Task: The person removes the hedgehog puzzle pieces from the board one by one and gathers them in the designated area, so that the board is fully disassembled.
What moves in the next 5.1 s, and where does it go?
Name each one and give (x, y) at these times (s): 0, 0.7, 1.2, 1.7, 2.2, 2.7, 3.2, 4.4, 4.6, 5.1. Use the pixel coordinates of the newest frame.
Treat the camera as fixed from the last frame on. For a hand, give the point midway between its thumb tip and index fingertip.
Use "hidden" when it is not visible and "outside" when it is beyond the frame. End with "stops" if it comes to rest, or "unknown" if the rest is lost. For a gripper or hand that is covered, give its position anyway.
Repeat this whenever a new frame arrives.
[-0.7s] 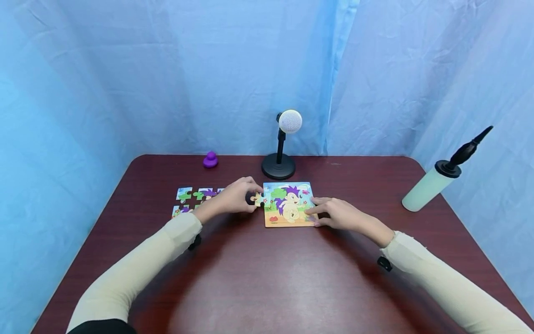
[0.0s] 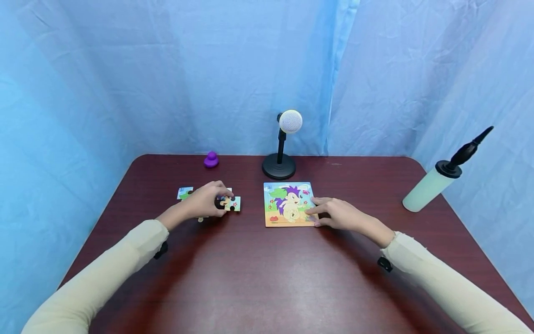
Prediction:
green and cream side puzzle piece: (232, 203) (222, 210) (223, 211) (224, 212) (224, 212) (220, 207) stops
left hand: (235, 203) (225, 208) (226, 211) (227, 211) (227, 211) (246, 207) (272, 211) (281, 217) stops

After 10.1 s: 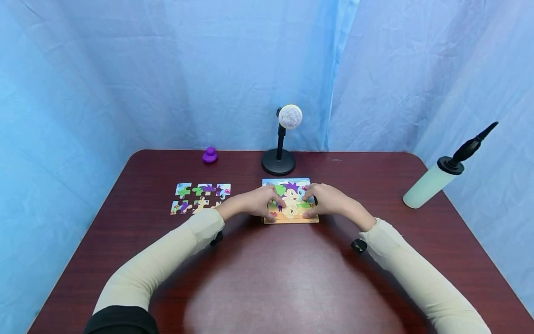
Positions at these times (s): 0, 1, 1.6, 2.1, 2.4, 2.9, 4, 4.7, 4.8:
orange corner puzzle piece with red mushroom: (273, 212) (273, 212) (273, 212) (273, 211) (273, 209) (265, 209) (183, 220) (173, 232) (173, 232)
left hand: (285, 214) (286, 213) (286, 213) (284, 212) (283, 211) (274, 209) (194, 220) (184, 233) (184, 233)

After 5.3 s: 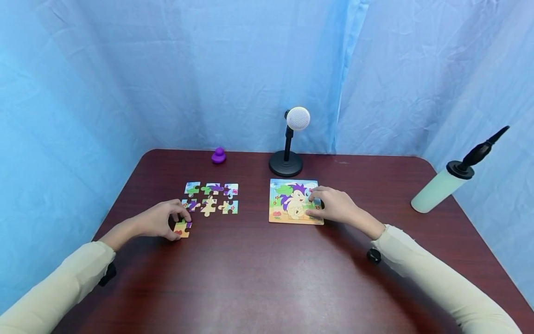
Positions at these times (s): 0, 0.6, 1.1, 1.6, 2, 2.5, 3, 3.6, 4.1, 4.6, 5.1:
left hand: (192, 230) (197, 224) (254, 211) (292, 212) (295, 213) stops
right hand: (311, 207) (312, 213) (315, 216) stops

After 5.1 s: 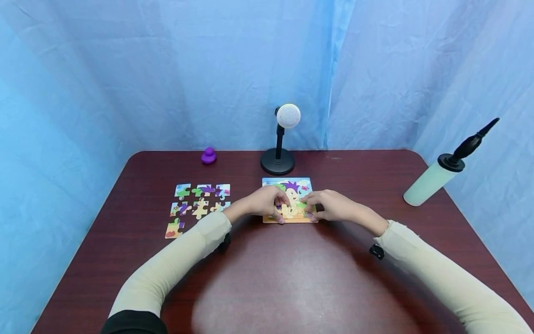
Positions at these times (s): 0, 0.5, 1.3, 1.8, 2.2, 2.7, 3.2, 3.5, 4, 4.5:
cream and orange edge puzzle piece: (289, 212) (288, 211) (265, 206) (224, 210) (202, 219) (195, 226) stops
left hand: (291, 213) (291, 214) (266, 206) (226, 210) (205, 219) (198, 226) (199, 228) (200, 228) (203, 227) (246, 216)

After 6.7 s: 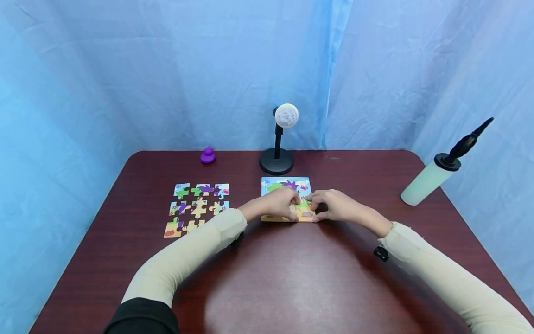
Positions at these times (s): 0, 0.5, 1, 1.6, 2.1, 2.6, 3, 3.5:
orange and green corner puzzle piece: (305, 212) (305, 212) (305, 211) (305, 210) (305, 209) (304, 210) (304, 209) (293, 194)
left hand: (303, 211) (303, 211) (303, 211) (303, 209) (303, 210) (303, 211) (303, 209) (292, 198)

